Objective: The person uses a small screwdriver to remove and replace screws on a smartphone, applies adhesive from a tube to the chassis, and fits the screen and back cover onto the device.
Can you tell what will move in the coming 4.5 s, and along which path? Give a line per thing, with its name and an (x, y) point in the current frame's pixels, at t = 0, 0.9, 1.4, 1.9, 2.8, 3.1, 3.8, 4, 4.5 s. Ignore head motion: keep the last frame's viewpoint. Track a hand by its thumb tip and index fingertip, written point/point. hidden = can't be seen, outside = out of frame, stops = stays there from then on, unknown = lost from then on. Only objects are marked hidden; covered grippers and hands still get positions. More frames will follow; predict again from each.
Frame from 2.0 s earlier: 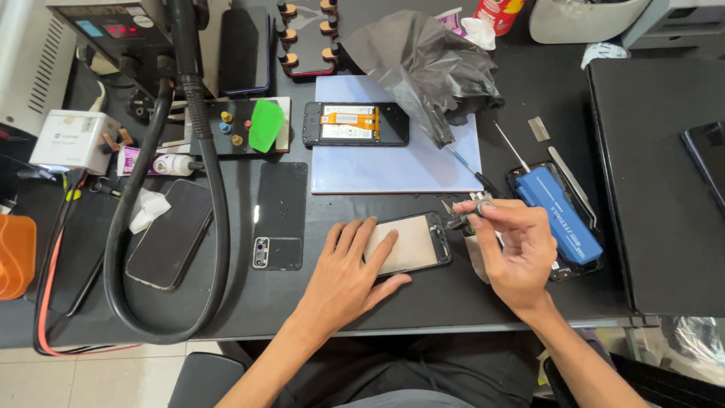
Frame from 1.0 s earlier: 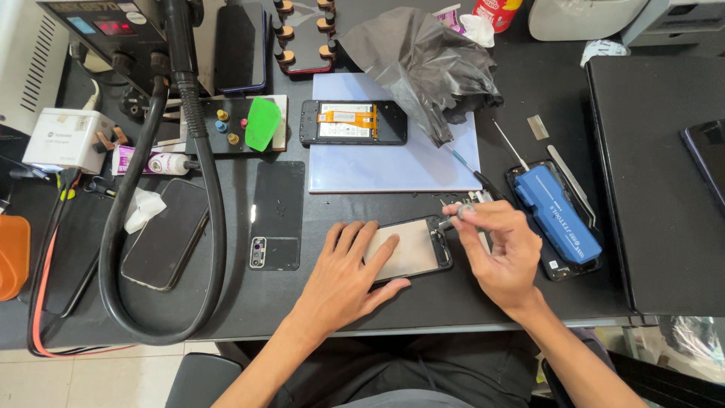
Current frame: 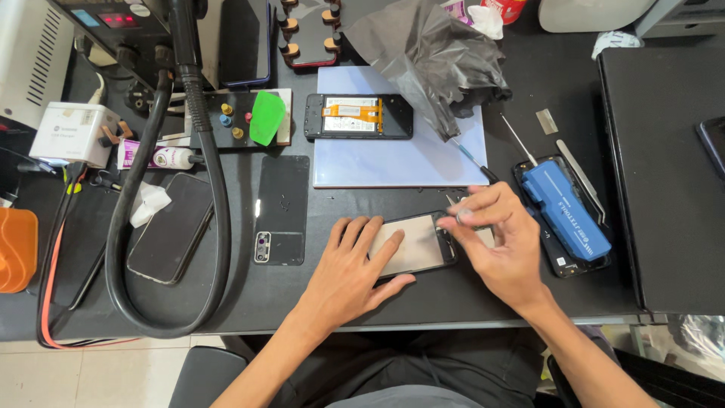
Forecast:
small black and silver screwdriver: (453, 221) (448, 224) (447, 218) (451, 215) (452, 216) (450, 216) (448, 217) (453, 221) (429, 237)
left hand: (410, 280)/(397, 232) (411, 279)/(396, 232) (411, 280)/(396, 233) (412, 280)/(397, 233) (411, 280)/(398, 233) (412, 280)/(397, 233) (413, 279)/(397, 232) (412, 278)/(397, 232) (392, 262)/(389, 250)
right hand: (446, 225)/(465, 216) (449, 229)/(457, 222) (457, 225)/(461, 216) (456, 226)/(473, 212) (446, 235)/(469, 217) (458, 222)/(468, 213) (458, 221)/(465, 210) (466, 225)/(481, 209) (449, 240)/(464, 226)

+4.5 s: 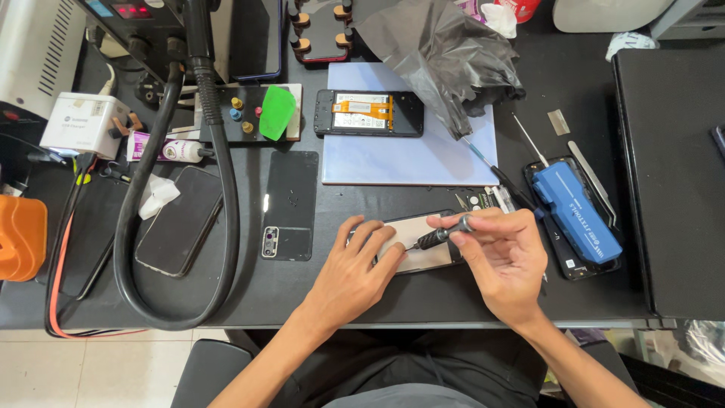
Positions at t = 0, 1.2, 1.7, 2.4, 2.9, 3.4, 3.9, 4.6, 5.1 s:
small black and silver screwdriver: (439, 235) (448, 218) (503, 222) (485, 239) stops
left hand: (401, 259)/(398, 247) (272, 208)/(283, 185) (389, 263)/(370, 215) (408, 265)/(397, 222) stops
right hand: (460, 238)/(476, 224) (444, 233)/(484, 198) (496, 236)/(540, 211) (477, 250)/(516, 227) (471, 247)/(514, 231) (465, 257)/(511, 235) (476, 256)/(510, 235) (474, 252)/(509, 229) (476, 257)/(509, 236)

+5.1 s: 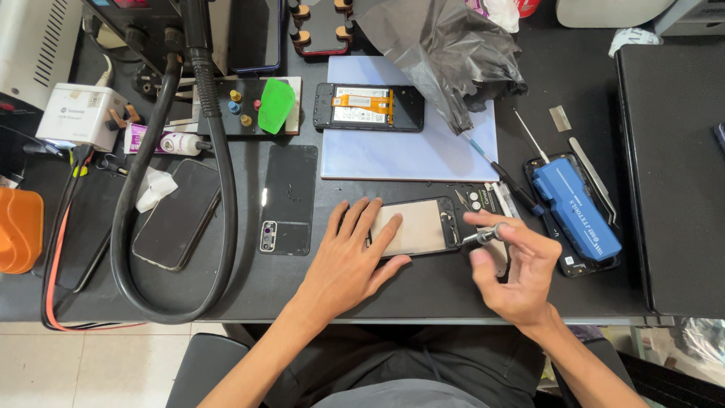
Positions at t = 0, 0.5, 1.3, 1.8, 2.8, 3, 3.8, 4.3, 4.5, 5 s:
small black and silver screwdriver: (481, 236) (479, 240) (482, 238) (482, 239) (482, 243) (482, 243) (485, 242) (488, 248) (487, 253) (485, 258)
right hand: (474, 252)/(508, 231) (464, 258)/(504, 238) (475, 254)/(507, 237) (469, 257)/(504, 239) (475, 258)/(506, 243) (477, 254)/(508, 241) (483, 252)/(513, 241) (492, 248)/(523, 248) (482, 256)/(517, 255) (473, 276)/(514, 261)

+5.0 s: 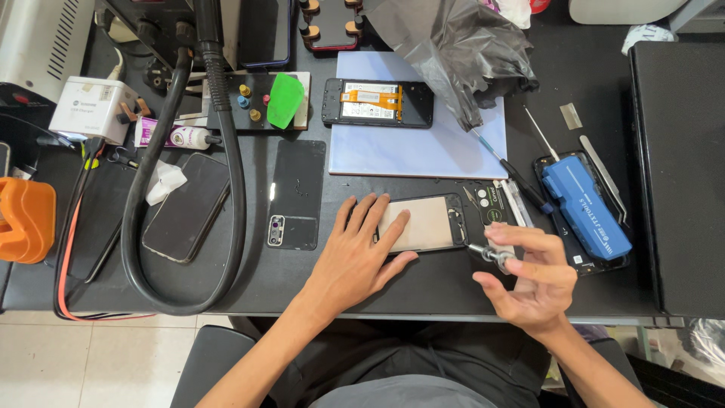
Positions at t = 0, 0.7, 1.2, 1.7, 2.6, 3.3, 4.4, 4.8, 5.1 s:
small black and silver screwdriver: (491, 254) (493, 253) (495, 246) (491, 246) (494, 239) (493, 234) (494, 232) (494, 217) (480, 228)
left hand: (414, 256)/(403, 212) (415, 255)/(404, 210) (415, 256)/(404, 211) (415, 256)/(404, 211) (413, 255)/(402, 211) (415, 259)/(409, 220) (342, 213)/(341, 204) (293, 195)/(291, 183) (352, 208)/(335, 189)
right hand: (479, 272)/(521, 257) (489, 255)/(525, 254) (492, 250)/(531, 249) (487, 254)/(523, 247) (497, 249)/(531, 242) (491, 249)/(526, 235) (514, 230)/(556, 224) (510, 217)/(540, 209) (491, 232)/(515, 219)

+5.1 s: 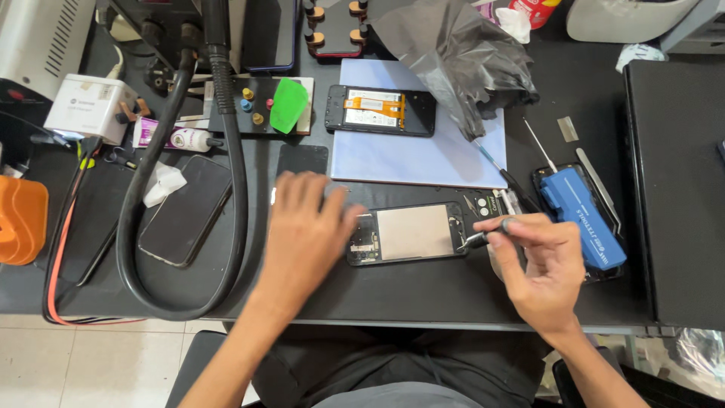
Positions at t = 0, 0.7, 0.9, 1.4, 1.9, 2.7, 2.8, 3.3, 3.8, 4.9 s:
small black and silver screwdriver: (485, 235) (487, 243) (482, 236) (472, 249) (464, 243) (468, 239) (471, 243) (475, 244) (470, 241) (469, 250)
left hand: (357, 212)/(341, 192) (417, 265)/(411, 220) stops
right hand: (495, 239)/(520, 226) (479, 246)/(508, 236) (485, 244)/(504, 233) (469, 256)/(483, 247) (468, 258)/(481, 245) (473, 253)/(488, 241) (463, 256)/(489, 240) (468, 251)/(489, 240) (472, 248)/(481, 238) (461, 259)/(479, 248)

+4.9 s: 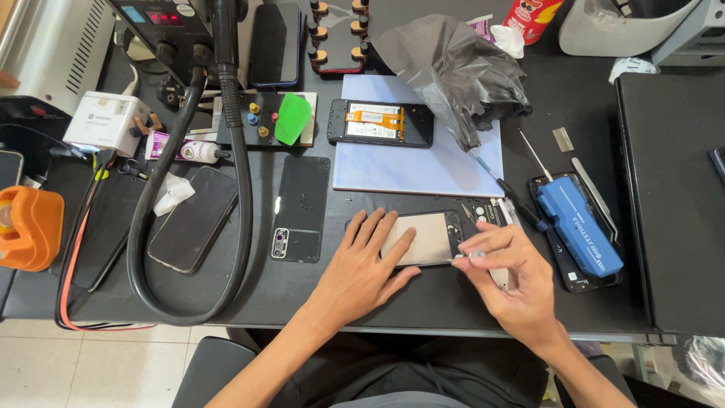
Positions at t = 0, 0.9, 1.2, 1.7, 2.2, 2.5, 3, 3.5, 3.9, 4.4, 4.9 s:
small black and silver screwdriver: (467, 256) (470, 250) (455, 267) (456, 262) (484, 239) (477, 236) (461, 256) (488, 241) (488, 225) stops
left hand: (416, 272)/(411, 229) (417, 279)/(413, 254) (419, 285)/(412, 262) (405, 278)/(407, 265) (404, 276)/(406, 262) (405, 276)/(407, 262) (418, 284)/(409, 261) (347, 234)/(347, 221) (305, 218)/(309, 179) (410, 277)/(404, 225) (409, 276)/(402, 228)
right hand: (459, 266)/(477, 255) (479, 261)/(497, 250) (474, 279)/(503, 271) (476, 268)/(511, 260) (499, 237)/(524, 228) (491, 236)/(512, 226) (483, 258)/(514, 248) (512, 238)/(552, 238) (504, 224)/(529, 214) (500, 228)/(522, 218) (503, 225)/(532, 215)

